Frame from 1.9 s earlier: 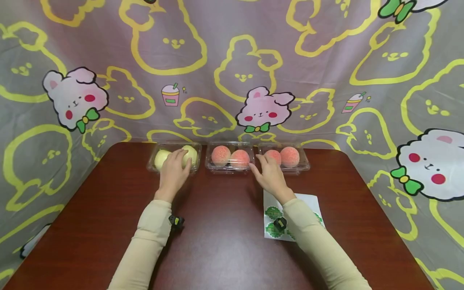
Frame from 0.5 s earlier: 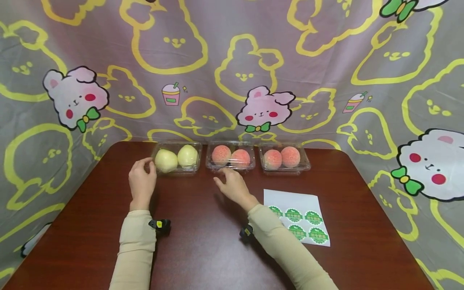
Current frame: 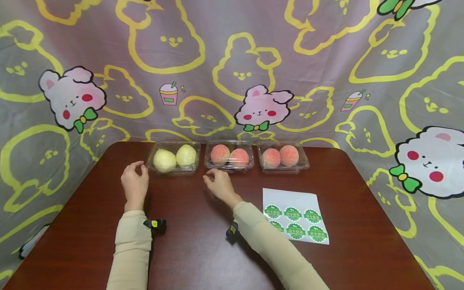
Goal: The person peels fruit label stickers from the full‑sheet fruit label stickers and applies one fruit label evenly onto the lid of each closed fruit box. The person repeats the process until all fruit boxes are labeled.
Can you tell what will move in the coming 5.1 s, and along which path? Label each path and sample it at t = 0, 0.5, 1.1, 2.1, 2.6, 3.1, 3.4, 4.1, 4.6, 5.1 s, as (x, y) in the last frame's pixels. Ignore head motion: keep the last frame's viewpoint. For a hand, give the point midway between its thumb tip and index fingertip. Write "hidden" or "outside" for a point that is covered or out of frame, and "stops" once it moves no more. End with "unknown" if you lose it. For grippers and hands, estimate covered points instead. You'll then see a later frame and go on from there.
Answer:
clear plastic box of yellow pears: (174, 158) (174, 158) (174, 158) (174, 157) (174, 158) (174, 160) (174, 162) (173, 168) stops
left hand: (141, 164) (141, 166) (143, 166) (143, 167) (142, 167) (140, 169) (138, 171) (139, 177) stops
right hand: (204, 176) (200, 175) (195, 172) (192, 169) (192, 170) (191, 173) (191, 176) (191, 183) (195, 177) (195, 179)

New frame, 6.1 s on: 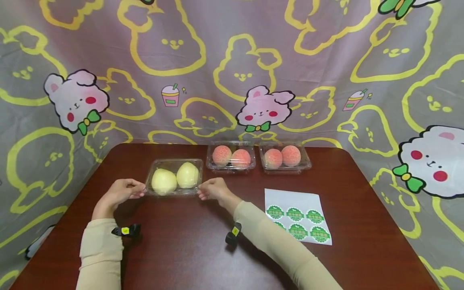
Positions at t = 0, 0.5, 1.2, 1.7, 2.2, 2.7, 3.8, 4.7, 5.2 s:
clear plastic box of yellow pears: (175, 177) (175, 179) (175, 179) (175, 182) (176, 186) (178, 188) (183, 190) (190, 190) (195, 190)
left hand: (144, 188) (145, 184) (147, 180) (147, 183) (148, 188) (150, 191) (155, 193) (162, 194) (166, 194)
right hand: (198, 189) (199, 188) (198, 184) (199, 188) (200, 191) (202, 193) (208, 194) (215, 195) (221, 195)

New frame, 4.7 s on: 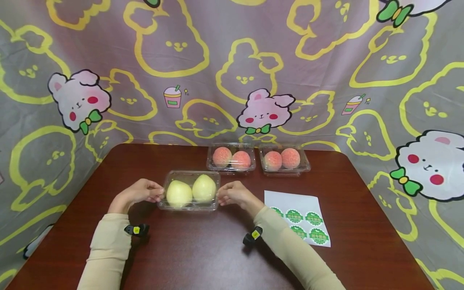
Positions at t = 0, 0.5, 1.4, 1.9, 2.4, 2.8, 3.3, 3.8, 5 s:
clear plastic box of yellow pears: (191, 191) (195, 191) (204, 191) (209, 192) (213, 191) (217, 192) (223, 191) (228, 191) (230, 191)
left hand: (163, 194) (167, 194) (176, 194) (181, 194) (185, 194) (189, 194) (195, 194) (201, 194) (201, 194)
right hand: (216, 195) (221, 196) (230, 196) (235, 197) (239, 197) (243, 197) (249, 196) (256, 196) (265, 192)

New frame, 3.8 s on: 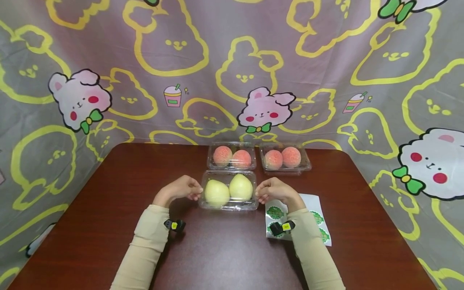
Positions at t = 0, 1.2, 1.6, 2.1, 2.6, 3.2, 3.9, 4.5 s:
white sheet of green fruit labels: (297, 217) (297, 217) (297, 217) (297, 217) (297, 217) (296, 216) (296, 210) (292, 198)
round green fruit label sticker: (275, 213) (275, 213) (275, 213) (275, 213) (275, 213) (274, 213) (274, 207) (270, 194)
right hand: (256, 195) (265, 191) (278, 187) (289, 193) (301, 198) (300, 200) (300, 197) (298, 184)

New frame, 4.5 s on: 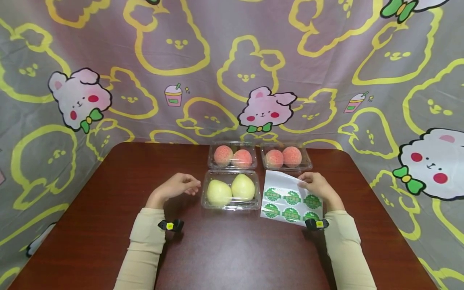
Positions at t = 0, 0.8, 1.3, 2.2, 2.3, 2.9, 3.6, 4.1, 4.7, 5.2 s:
white sheet of green fruit labels: (293, 198) (293, 178) (292, 171) (274, 170) (273, 171) (267, 174) (260, 168) (253, 162) stops
round green fruit label sticker: (273, 194) (273, 175) (272, 165) (255, 164) (254, 165) (247, 170) (239, 168) (234, 160) stops
left hand: (198, 186) (209, 182) (217, 178) (229, 173) (230, 172) (236, 171) (231, 168) (226, 162) (226, 161) (226, 155)
right hand: (299, 184) (301, 170) (304, 162) (287, 163) (286, 164) (280, 167) (282, 164) (276, 165) stops

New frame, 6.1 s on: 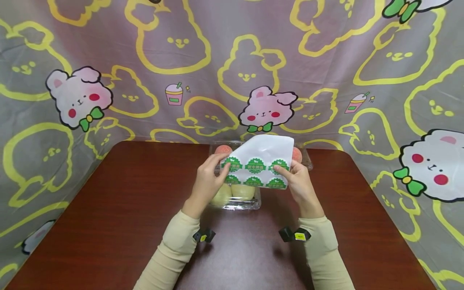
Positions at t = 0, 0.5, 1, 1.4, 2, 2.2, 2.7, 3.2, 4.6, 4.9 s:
round green fruit label sticker: (232, 164) (232, 165) (232, 166) (232, 167) (235, 168) (235, 169) (236, 169) (238, 167) (244, 170) (245, 169)
left hand: (229, 159) (229, 159) (228, 160) (229, 162) (230, 165) (231, 165) (233, 167) (233, 168) (237, 172) (237, 172)
right hand: (274, 164) (274, 163) (274, 163) (275, 164) (278, 164) (278, 164) (278, 164) (278, 163) (282, 162) (286, 160)

